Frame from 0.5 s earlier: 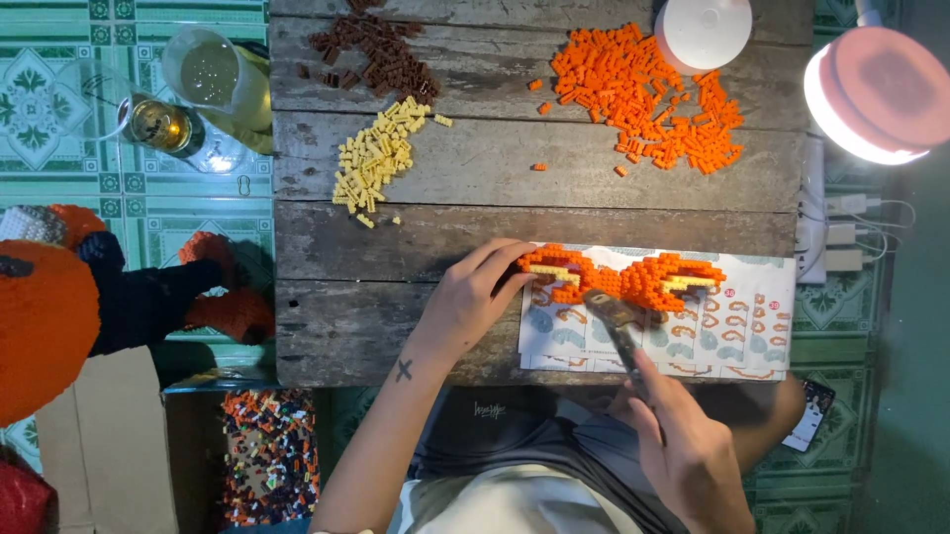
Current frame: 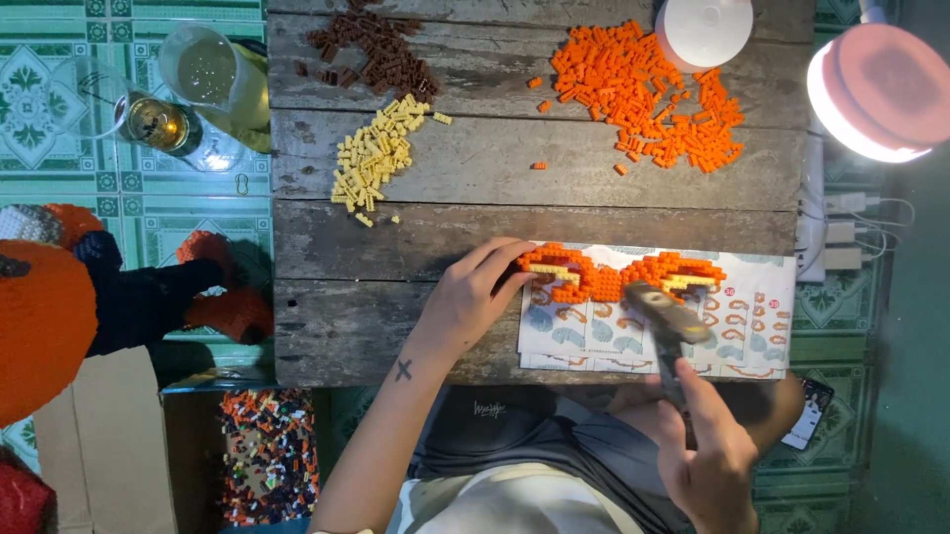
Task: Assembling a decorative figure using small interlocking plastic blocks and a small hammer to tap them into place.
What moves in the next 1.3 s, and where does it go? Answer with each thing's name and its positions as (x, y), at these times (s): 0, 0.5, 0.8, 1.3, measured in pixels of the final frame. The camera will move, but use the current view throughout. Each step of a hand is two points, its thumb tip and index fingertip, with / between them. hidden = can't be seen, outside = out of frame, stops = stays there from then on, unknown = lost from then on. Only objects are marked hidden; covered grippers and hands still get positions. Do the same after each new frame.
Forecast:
small metal hammer: (665, 334) (644, 324) (633, 326) (634, 313)
right hand: (667, 406)/(681, 365) (649, 389)/(658, 353) stops

